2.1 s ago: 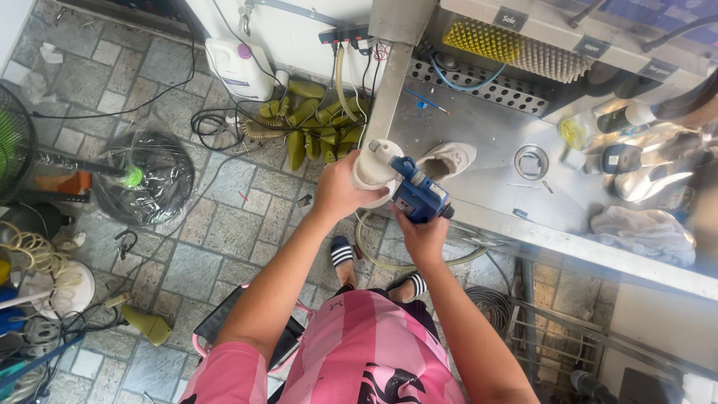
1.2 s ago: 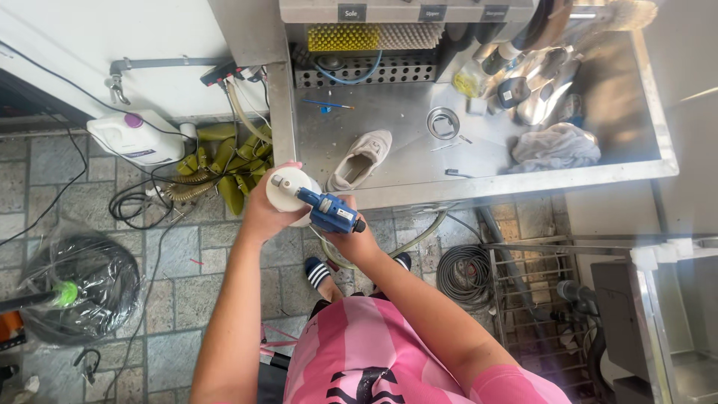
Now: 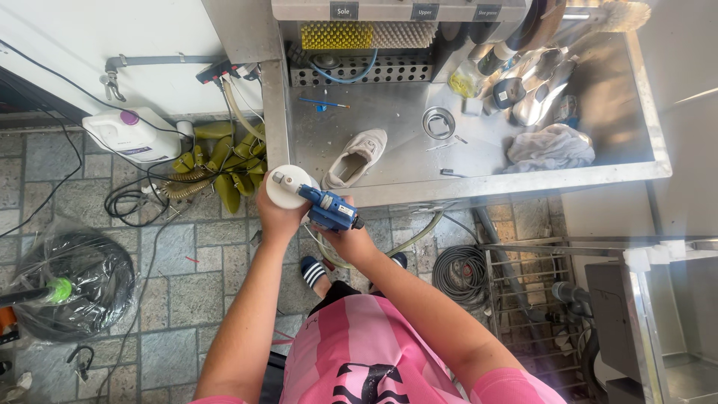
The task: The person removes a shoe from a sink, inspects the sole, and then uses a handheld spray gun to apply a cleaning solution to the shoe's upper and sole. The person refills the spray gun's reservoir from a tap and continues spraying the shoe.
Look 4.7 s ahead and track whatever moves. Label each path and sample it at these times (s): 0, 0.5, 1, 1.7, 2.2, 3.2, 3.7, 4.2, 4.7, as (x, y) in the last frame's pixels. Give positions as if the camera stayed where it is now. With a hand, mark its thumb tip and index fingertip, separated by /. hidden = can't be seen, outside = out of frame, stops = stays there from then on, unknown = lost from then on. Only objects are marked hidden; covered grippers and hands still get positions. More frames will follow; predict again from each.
blue spray gun with white reservoir: (315, 201) (317, 207) (313, 211) (316, 206) (318, 208) (316, 207) (317, 205) (329, 177) (326, 176)
left hand: (315, 193)/(292, 171) (307, 210)/(291, 178) (295, 222)/(289, 181) (312, 203)/(290, 177) (311, 207)/(289, 179) (307, 215)/(305, 185) (314, 201)/(292, 173) (283, 203)/(287, 170) (270, 205)/(279, 177)
right hand: (312, 226)/(323, 202) (313, 233)/(320, 213) (311, 241)/(318, 223) (309, 237)/(317, 218) (314, 234)/(319, 216) (314, 238)/(319, 221) (315, 238)/(322, 217) (336, 209)/(333, 197) (334, 209)/(329, 193)

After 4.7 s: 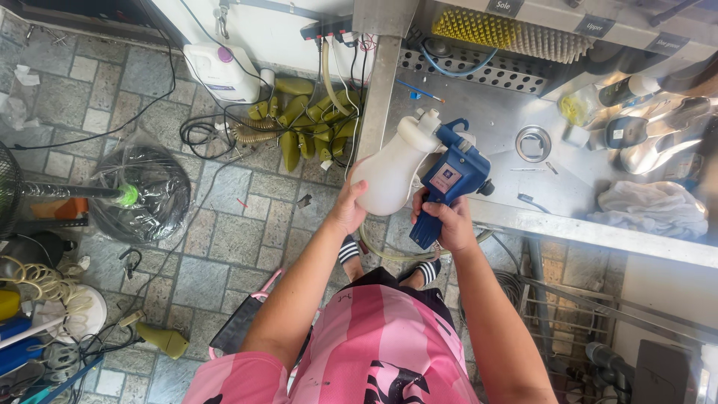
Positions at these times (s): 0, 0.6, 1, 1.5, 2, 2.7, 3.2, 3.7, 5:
blue spray gun with white reservoir: (429, 168) (396, 187) (411, 190) (413, 187) (413, 179) (414, 187) (413, 182) (407, 187) (402, 179)
left hand: (364, 181)/(374, 154) (399, 178)/(386, 149) (401, 195)/(394, 156) (408, 182)/(376, 151) (386, 199)/(390, 165) (390, 199)/(398, 157) (385, 208)/(393, 163) (392, 194)/(391, 154) (399, 181)/(387, 143)
right hand: (428, 205)/(426, 187) (393, 228)/(395, 202) (417, 225)/(410, 192) (402, 218)/(405, 203) (414, 222)/(407, 205) (415, 222)/(410, 206) (426, 214)/(414, 197) (401, 213)/(404, 191) (396, 215)/(398, 202)

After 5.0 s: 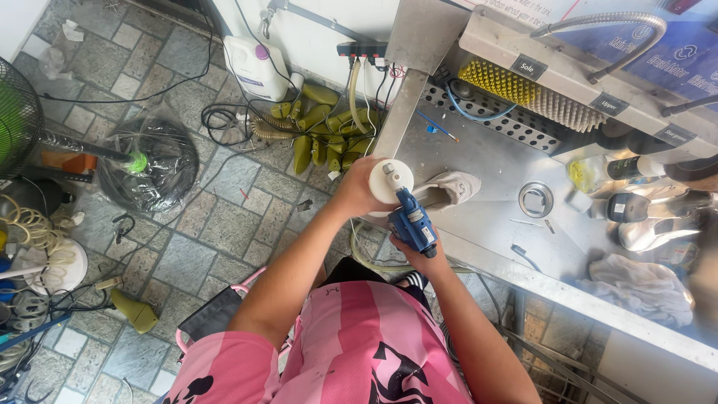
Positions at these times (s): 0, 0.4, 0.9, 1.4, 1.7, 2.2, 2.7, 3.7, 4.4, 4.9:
blue spray gun with white reservoir: (404, 205) (404, 209) (403, 210) (402, 207) (402, 213) (404, 205) (403, 209) (397, 215) stops
right hand: (391, 238)/(395, 226) (389, 244)/(397, 226) (389, 244)/(397, 227) (388, 240)/(395, 224) (391, 249)/(394, 221) (393, 239)/(399, 213) (387, 244)/(393, 227) (382, 248)/(390, 227) stops

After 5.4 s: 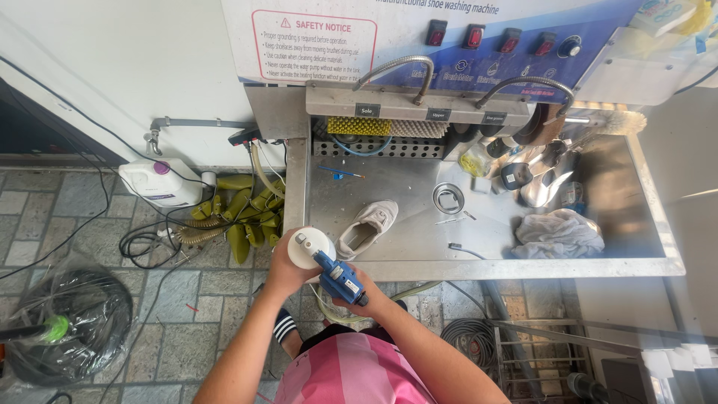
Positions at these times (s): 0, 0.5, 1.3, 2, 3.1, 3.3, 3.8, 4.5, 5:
blue spray gun with white reservoir: (330, 268) (328, 270) (479, 290) (471, 255) (441, 241) (437, 241) stops
white sneaker: (368, 229) (368, 229) (383, 213) (343, 200) (300, 221) stops
left hand: (330, 265)/(315, 230) (327, 268)/(314, 234) (379, 241)/(369, 235) (327, 212)/(325, 203) (292, 222)/(286, 207) (296, 223)/(288, 208) (294, 215)/(291, 208) stops
right hand: (336, 303)/(331, 274) (337, 303)/(330, 279) (476, 312)/(476, 297) (468, 283)/(470, 279) (434, 268)/(438, 269) stops

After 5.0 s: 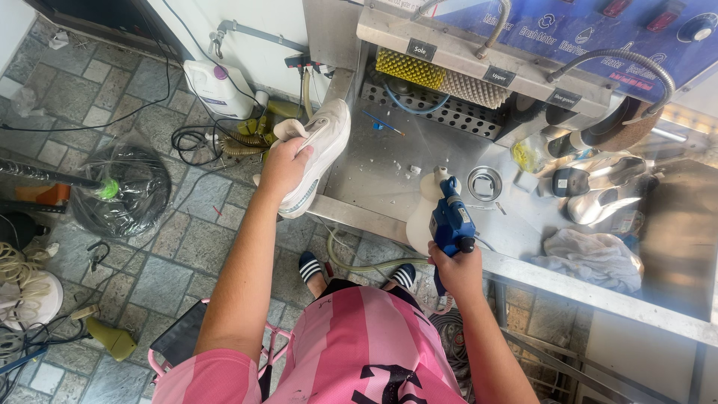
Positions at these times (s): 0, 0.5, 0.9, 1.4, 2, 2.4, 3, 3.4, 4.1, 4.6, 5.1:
blue spray gun with white reservoir: (444, 217) (444, 217) (442, 216) (441, 215) (430, 231) (406, 241) (399, 242) (395, 241) (384, 253) (377, 258) (401, 245)
white sneaker: (315, 154) (317, 152) (315, 153) (316, 155) (312, 158) (312, 159) (312, 159) (309, 158) (302, 158) (305, 158) (282, 144)
left hand: (310, 148)/(309, 142) (311, 147)/(310, 142) (310, 148)/(310, 143) (311, 148)/(310, 143) (305, 146)/(308, 144) (306, 147)/(311, 148) (306, 147)/(312, 148) (304, 147)/(309, 145) (287, 153)/(283, 169) (287, 157)/(284, 170) (310, 191)/(294, 160)
right hand: (431, 244)/(436, 245) (430, 243)/(434, 247) (429, 244)/(434, 249) (425, 239)/(433, 243) (424, 264)/(430, 255) (403, 274)/(407, 271) (395, 277)/(399, 271) (390, 277)/(394, 271) (385, 288)/(385, 276) (383, 295)/(382, 286) (404, 278)/(403, 270)

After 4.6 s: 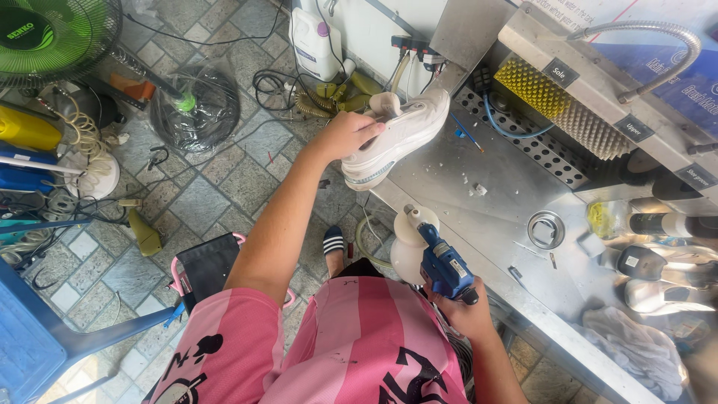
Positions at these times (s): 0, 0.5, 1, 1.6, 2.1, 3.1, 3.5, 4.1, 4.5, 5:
blue spray gun with white reservoir: (434, 257) (460, 254) (456, 249) (454, 249) (456, 248) (451, 248) (443, 247) (441, 246) (447, 247) (441, 246)
white sneaker: (397, 136) (383, 115) (387, 117) (386, 115) (387, 116) (384, 115) stops
left hand: (382, 129)/(372, 140) (389, 170)/(388, 135) (384, 125)/(393, 122) (388, 131)/(388, 129) (389, 132)/(388, 131) (389, 132)/(387, 131) (390, 130)/(388, 129) (389, 131)/(394, 132) stops
right hand: (428, 294)/(429, 285) (452, 286)/(453, 278) (446, 282)/(448, 275) (443, 282)/(445, 276) (442, 280)/(448, 275) (440, 281)/(443, 276) (435, 280)/(437, 271) (432, 279)/(434, 267) (436, 279)/(440, 274) (432, 279)/(435, 268)

